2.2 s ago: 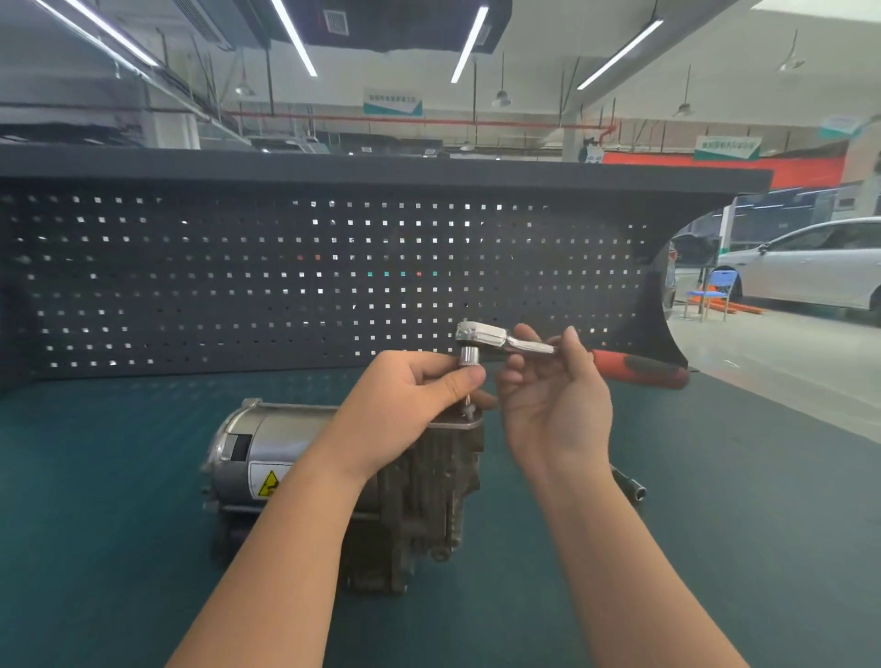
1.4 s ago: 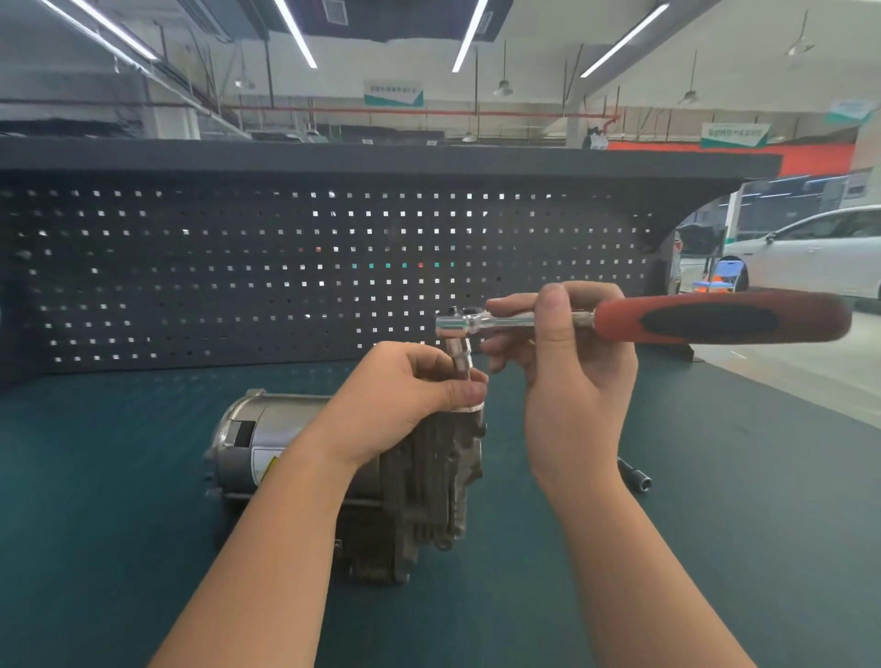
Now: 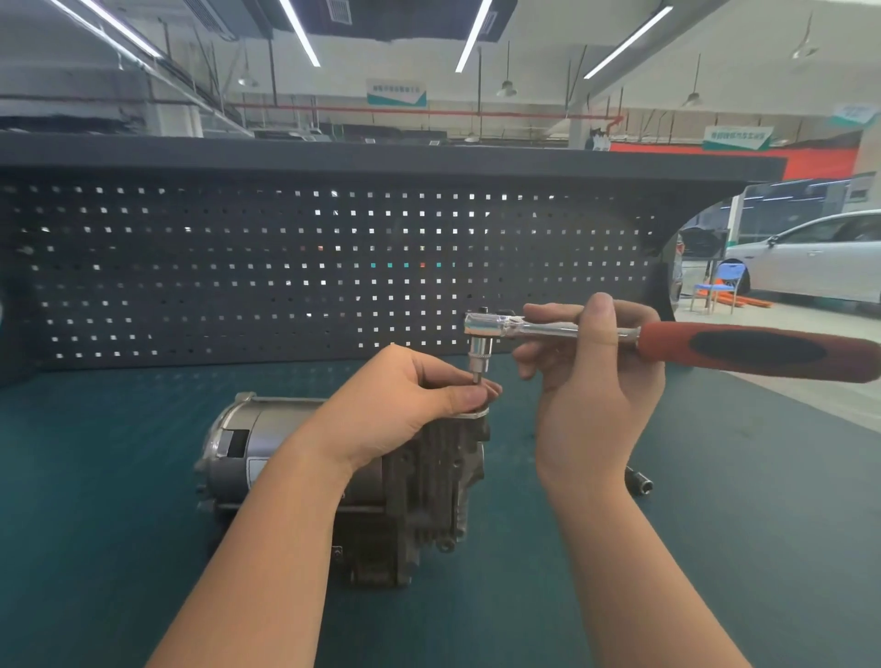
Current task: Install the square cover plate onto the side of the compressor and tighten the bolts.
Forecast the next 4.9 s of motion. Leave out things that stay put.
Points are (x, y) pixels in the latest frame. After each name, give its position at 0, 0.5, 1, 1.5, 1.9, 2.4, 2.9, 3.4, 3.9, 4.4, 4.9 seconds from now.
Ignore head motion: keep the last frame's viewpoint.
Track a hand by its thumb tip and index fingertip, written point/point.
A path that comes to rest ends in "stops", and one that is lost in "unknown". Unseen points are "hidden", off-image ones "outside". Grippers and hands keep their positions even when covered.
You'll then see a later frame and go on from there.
ratchet wrench with red and black handle: (633, 337) (638, 340) (598, 318) (619, 311) (572, 320) (600, 378) (578, 334) (588, 352) (605, 330) (607, 309) (556, 328)
left hand: (491, 398)/(503, 391) (502, 375)/(491, 375) (493, 368)/(511, 352) (496, 409)/(496, 369) (488, 406)/(504, 367) (491, 410)/(495, 377) (488, 409)/(495, 385) (491, 407)/(495, 389) (493, 368)/(504, 363) (490, 360)/(510, 359) (489, 357)/(504, 372)
right hand: (599, 296)/(585, 315) (605, 299)/(591, 315) (571, 293)/(565, 302) (584, 284)/(579, 299) (557, 296)/(555, 310) (557, 312)/(555, 319) (565, 312)/(566, 323) (568, 333)/(569, 341) (571, 308)/(578, 315) (562, 291)/(569, 304) (503, 252)/(517, 297)

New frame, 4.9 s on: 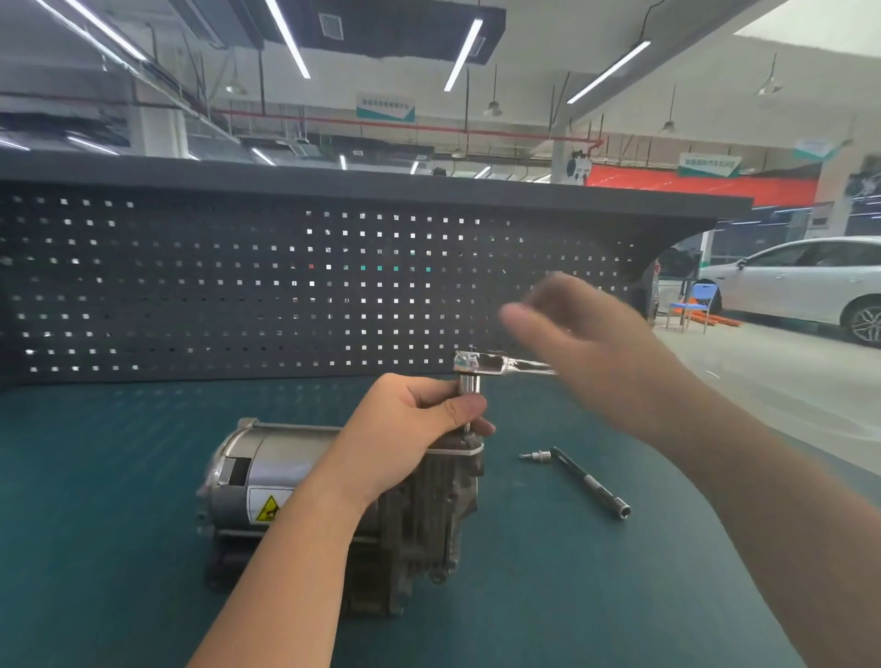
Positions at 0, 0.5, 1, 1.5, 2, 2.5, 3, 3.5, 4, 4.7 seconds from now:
ratchet wrench with red and black handle: (548, 369) (495, 360) (470, 388) (478, 372) (607, 427) (558, 353) (562, 362) (501, 337) (563, 354) (590, 397)
left hand: (484, 395)/(499, 410) (481, 443)/(482, 441) (486, 439)/(471, 440) (494, 435)/(474, 436) (495, 443)/(479, 441) (502, 415)/(503, 397) (491, 401)/(502, 397) (490, 411)/(498, 404) (475, 441)/(483, 433) (498, 403)/(500, 378)
right hand: (502, 302)/(512, 339) (437, 359)/(473, 376) (424, 359)/(476, 370) (433, 374)/(451, 378) (467, 395)/(511, 409) (469, 386)/(454, 370) (572, 322)/(541, 378) (499, 311)/(490, 329) (561, 326)/(532, 343) (533, 359)/(533, 351)

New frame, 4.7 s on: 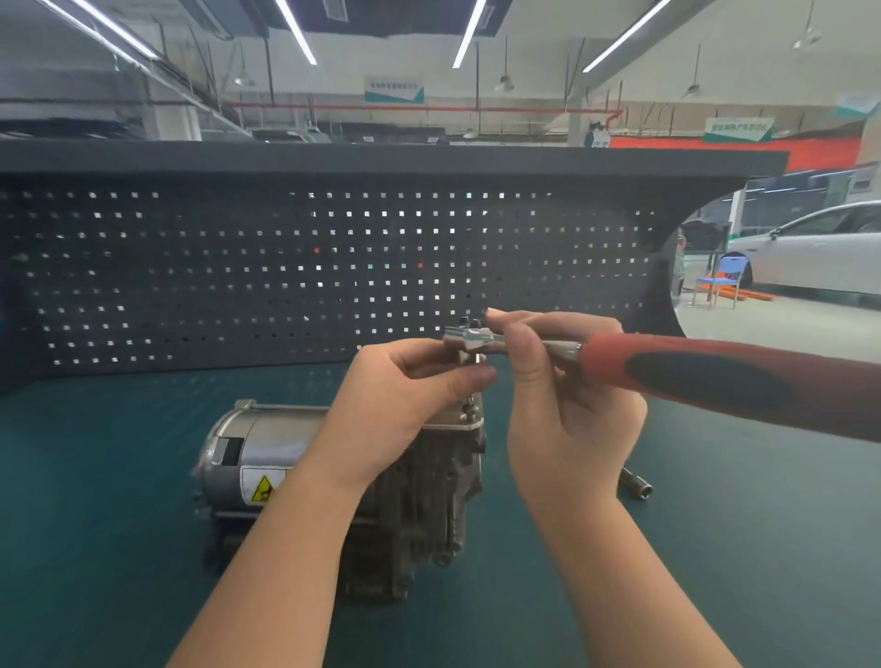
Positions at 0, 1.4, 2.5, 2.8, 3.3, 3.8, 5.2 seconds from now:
ratchet wrench with red and black handle: (592, 358) (616, 343) (612, 319) (631, 345) (633, 339) (611, 346) (611, 327)
left hand: (494, 372)/(498, 348) (487, 381)/(492, 374) (486, 409)/(478, 402) (488, 382)/(491, 374) (487, 374)/(497, 359) (491, 370)/(498, 364) (493, 371)/(504, 363)
right hand: (527, 318)/(525, 308) (564, 310)/(542, 321) (578, 289)/(546, 309) (578, 312)/(566, 320) (588, 302)/(560, 318) (562, 308)/(542, 321) (575, 298)/(545, 316)

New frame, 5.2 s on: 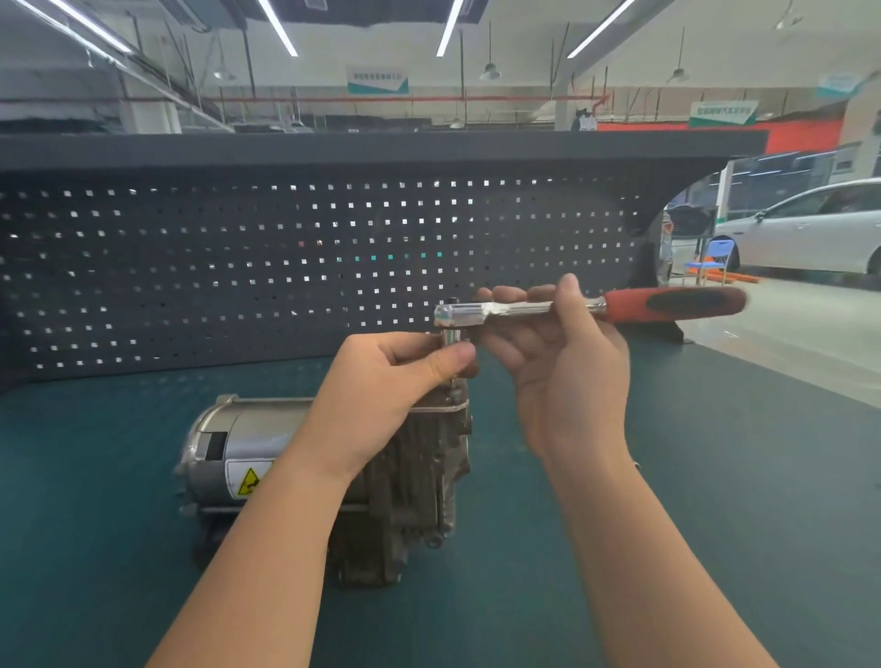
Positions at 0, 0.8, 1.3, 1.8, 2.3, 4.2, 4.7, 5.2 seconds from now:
ratchet wrench with red and black handle: (589, 306) (527, 359) (565, 334) (584, 302) (466, 364) hidden (589, 308) (507, 329)
left hand: (473, 352)/(485, 345) (474, 347)/(484, 350) (464, 346)/(480, 361) (461, 351)/(474, 355) (438, 359)/(452, 386) unknown
right hand: (553, 278)/(523, 297) (459, 312)/(443, 303) (511, 290)/(486, 313) (528, 261)/(515, 286) (411, 306)/(434, 326) unknown

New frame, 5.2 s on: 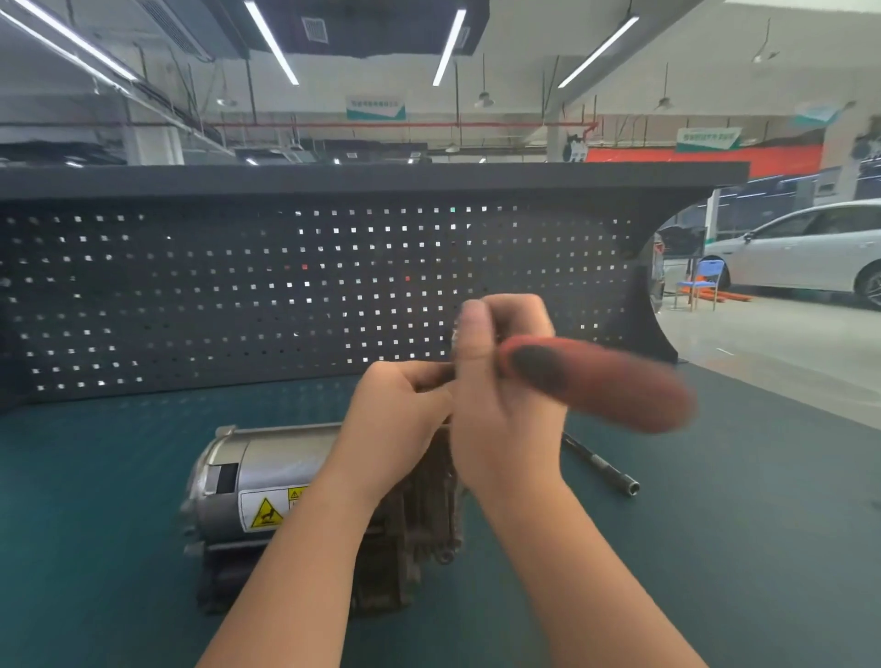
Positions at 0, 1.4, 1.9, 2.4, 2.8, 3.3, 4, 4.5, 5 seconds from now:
ratchet wrench with red and black handle: (516, 357) (571, 356) (552, 351) (530, 346) (567, 308) (556, 321) (546, 316) (586, 316) (582, 340)
left hand: (469, 389)/(485, 416) (484, 377)/(489, 395) unknown
right hand: (466, 304)/(458, 332) (528, 302)/(512, 333) unknown

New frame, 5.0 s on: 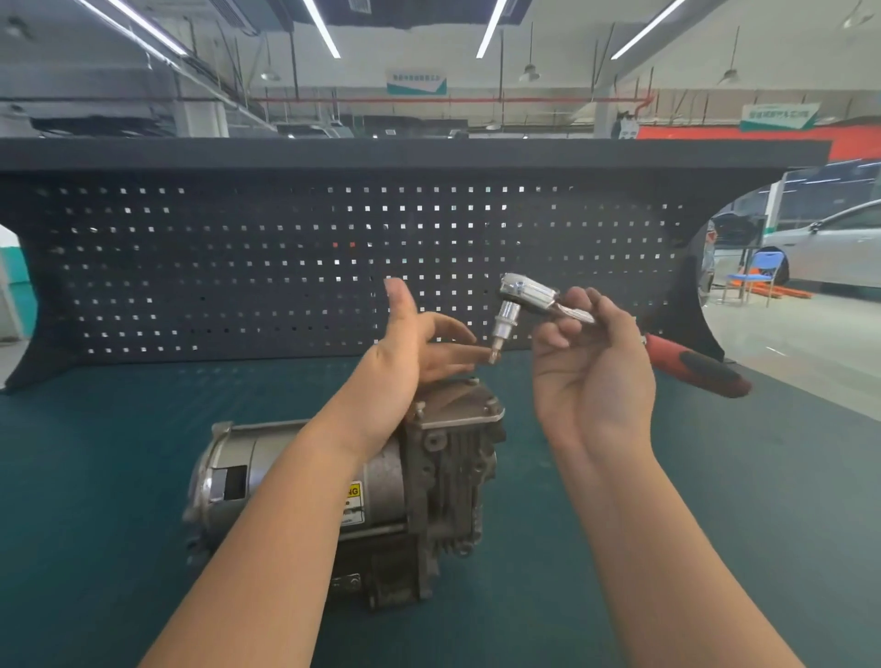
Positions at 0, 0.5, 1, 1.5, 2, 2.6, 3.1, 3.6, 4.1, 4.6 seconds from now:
ratchet wrench with red and black handle: (619, 337) (568, 331) (575, 334) (574, 330) (578, 339) (584, 341) (586, 341) (589, 349) (547, 391) (572, 354)
left hand: (403, 281)/(480, 351) (396, 379)/(434, 353) (423, 413)/(438, 400) (440, 414)/(440, 395) (439, 405)/(434, 392) (419, 401)/(434, 407) (426, 408)/(442, 396) (433, 403)/(437, 402) (421, 391)/(449, 370) (410, 379)/(449, 382)
right hand: (585, 299)/(585, 295) (504, 294)/(481, 297) (519, 294)/(495, 297) (503, 295)/(480, 302) (524, 295)/(499, 298) (529, 297)/(501, 297) (520, 297)/(495, 301) (522, 305)/(512, 294) (499, 323)/(478, 318) (509, 305)/(479, 306)

